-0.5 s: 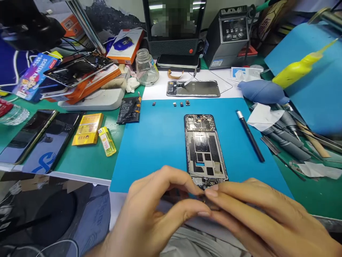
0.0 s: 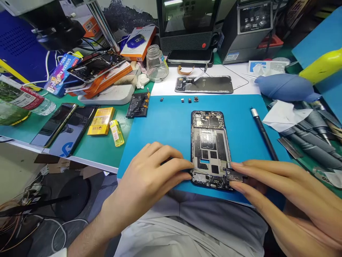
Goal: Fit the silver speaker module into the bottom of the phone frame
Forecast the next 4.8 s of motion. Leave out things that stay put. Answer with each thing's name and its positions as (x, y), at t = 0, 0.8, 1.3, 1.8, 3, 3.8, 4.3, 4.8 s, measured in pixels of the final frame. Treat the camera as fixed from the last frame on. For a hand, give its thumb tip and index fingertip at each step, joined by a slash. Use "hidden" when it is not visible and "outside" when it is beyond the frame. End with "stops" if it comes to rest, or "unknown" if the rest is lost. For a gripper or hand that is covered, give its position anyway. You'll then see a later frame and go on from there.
small silver speaker module: (234, 176) (207, 182) (205, 178) (204, 178) (212, 182) (208, 182) (201, 178) (202, 180)
left hand: (188, 170)/(191, 167) (193, 179)/(193, 169) (189, 175)/(193, 174) (179, 171)/(190, 172) (190, 196)/(195, 182) (175, 175)/(191, 173) (181, 177)/(188, 173) (178, 182)/(188, 176)
right hand: (234, 171)/(227, 166) (211, 195)/(208, 176) (211, 182)/(199, 168) (209, 206)/(211, 181) (222, 209)/(225, 186) (209, 207)/(215, 182) (211, 203)/(212, 181) (210, 182)/(202, 179)

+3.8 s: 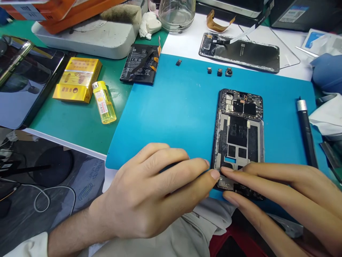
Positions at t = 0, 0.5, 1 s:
left hand: (192, 175)/(213, 175) (203, 181)/(209, 174) (199, 188)/(208, 177)
right hand: (224, 212)/(236, 185) (228, 208)/(232, 183) (233, 186)/(223, 182)

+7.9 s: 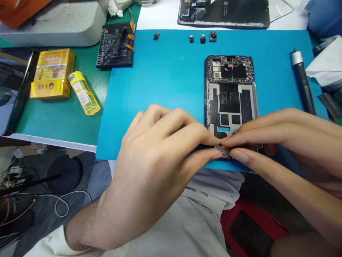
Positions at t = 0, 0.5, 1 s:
left hand: (221, 144)/(212, 143) (217, 145)/(216, 143) (213, 145)/(218, 147)
right hand: (237, 166)/(247, 150) (229, 150)/(236, 144) (238, 153)/(246, 137)

